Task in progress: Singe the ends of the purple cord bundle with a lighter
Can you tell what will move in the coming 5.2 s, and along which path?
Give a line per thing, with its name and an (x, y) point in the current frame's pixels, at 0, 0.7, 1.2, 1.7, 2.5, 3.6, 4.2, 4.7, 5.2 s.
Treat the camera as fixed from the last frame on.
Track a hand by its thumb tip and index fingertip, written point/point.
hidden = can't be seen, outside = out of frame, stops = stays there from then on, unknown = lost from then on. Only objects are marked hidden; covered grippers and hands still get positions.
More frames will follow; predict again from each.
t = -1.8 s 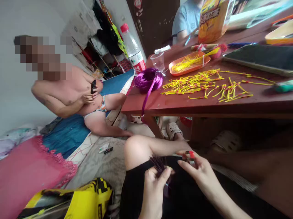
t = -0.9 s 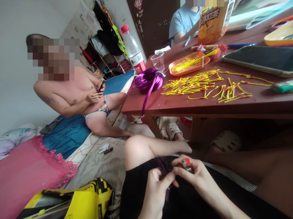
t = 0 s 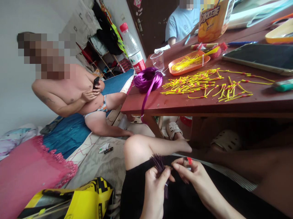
lighter with red button: (187, 162) (182, 164) (184, 162) (181, 167) (188, 166) (186, 165) (183, 163) (186, 163) (184, 160)
left hand: (171, 165)/(173, 179) (171, 166)/(173, 181) (171, 167)/(175, 183) (173, 169)/(176, 188) (170, 166)/(173, 169) (171, 166)/(173, 179) (172, 167)/(175, 175) (172, 167)/(175, 175) (166, 165)/(168, 173)
right hand: (174, 163)/(175, 170) (180, 156)/(189, 173) (181, 154)/(190, 173) (178, 158)/(189, 176) (169, 167)/(171, 171) (182, 154)/(178, 167) (181, 155)/(190, 172) (182, 154)/(181, 170) (175, 158)/(178, 167)

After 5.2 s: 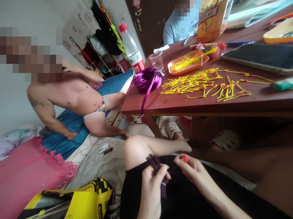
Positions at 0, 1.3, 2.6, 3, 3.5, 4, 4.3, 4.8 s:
lighter with red button: (184, 160) (183, 164) (191, 163) (191, 163) (188, 162) (183, 163) stops
left hand: (166, 165)/(168, 173) (164, 163)/(169, 168) (175, 167)/(175, 174) (172, 164)/(173, 173) (171, 165)/(172, 176) (171, 166)/(172, 176) (171, 165)/(172, 178) (173, 169)/(174, 182)
right hand: (175, 158)/(178, 167) (170, 166)/(176, 173) (172, 161)/(173, 167) (172, 162)/(174, 169) (186, 152)/(181, 169) (180, 156)/(190, 173) stops

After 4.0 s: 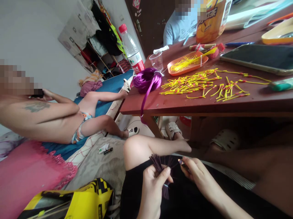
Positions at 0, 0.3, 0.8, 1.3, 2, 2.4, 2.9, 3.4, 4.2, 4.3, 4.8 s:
lighter with red button: (183, 163) (182, 165) (183, 163) (183, 164) (182, 164) (187, 161) (189, 165) (187, 160) (190, 164) stops
left hand: (170, 166)/(171, 177) (171, 165)/(171, 178) (173, 169)/(173, 182) (174, 170)/(173, 185) (177, 172)/(175, 188) (173, 169)/(173, 181) (173, 168)/(174, 170) (171, 168)/(172, 176) (173, 168)/(173, 175) (171, 167)/(172, 174) (170, 165)/(171, 171)
right hand: (180, 156)/(190, 173) (179, 157)/(189, 174) (180, 156)/(190, 172) (181, 156)/(190, 173) (180, 156)/(188, 173) (184, 152)/(181, 169) (170, 164)/(173, 172) (186, 151)/(183, 167) (171, 165)/(173, 167) (172, 163)/(173, 168) (172, 165)/(176, 172)

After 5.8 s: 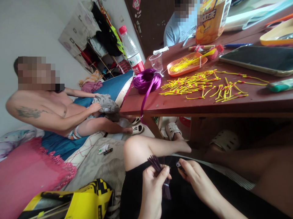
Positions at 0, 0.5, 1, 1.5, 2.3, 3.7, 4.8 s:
dark purple cut cord bundle: (158, 168) (159, 169) (163, 172) (164, 172) (159, 171) (160, 167) (162, 169)
lighter with red button: (180, 167) (188, 167) (192, 163) (195, 166) (188, 162) (187, 161) (182, 164)
left hand: (169, 165)/(169, 173) (169, 166)/(170, 170) (174, 169)/(174, 176) (175, 171)/(177, 180) (167, 167)/(169, 171) (170, 165)/(172, 176) (173, 169)/(173, 177)
right hand: (177, 158)/(187, 176) (170, 167)/(171, 169) (174, 164)/(172, 162) (175, 167)/(174, 168) (177, 163)/(179, 167) (186, 152)/(189, 172) (181, 157)/(189, 174)

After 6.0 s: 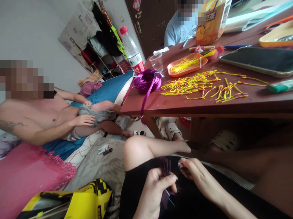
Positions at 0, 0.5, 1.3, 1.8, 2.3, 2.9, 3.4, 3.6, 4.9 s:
dark purple cut cord bundle: (165, 170) (162, 168) (163, 168) (162, 168) (159, 169) (161, 169) (159, 169) (158, 167) (163, 166)
lighter with red button: (182, 167) (188, 159) (196, 167) (194, 164) (200, 164) (202, 163) (191, 165) (187, 161) hidden
left hand: (178, 174)/(176, 184) (173, 169)/(173, 177) (175, 169)/(175, 174) (173, 168)/(173, 173) (168, 167)/(170, 170) (171, 167)/(172, 173) (168, 163)/(171, 165) (163, 161)/(170, 169) (171, 164)/(176, 172)
right hand: (182, 157)/(181, 171) (178, 162)/(173, 164) (177, 165)/(175, 164) (176, 164)/(176, 165) (178, 164)/(179, 164) (179, 163)/(179, 163) (172, 166)/(174, 168) (174, 161)/(176, 164) unknown

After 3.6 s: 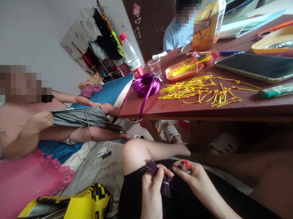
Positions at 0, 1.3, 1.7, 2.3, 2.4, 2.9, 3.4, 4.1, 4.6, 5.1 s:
dark purple cut cord bundle: (157, 172) (162, 170) (164, 179) (162, 171) (162, 171) (162, 171) (160, 170) stops
green lighter: (276, 92) hidden (179, 168) (187, 165) (186, 166) (185, 165) (186, 165) (181, 159) (178, 167) (178, 167)
left hand: (162, 166)/(168, 174) (169, 168)/(175, 177) (175, 171)/(177, 187) (172, 169)/(175, 178) (172, 169)/(175, 177) (171, 169)/(173, 174) (170, 168)/(172, 176) (167, 168)/(168, 176) (169, 170)/(170, 183) (168, 169)/(170, 181)

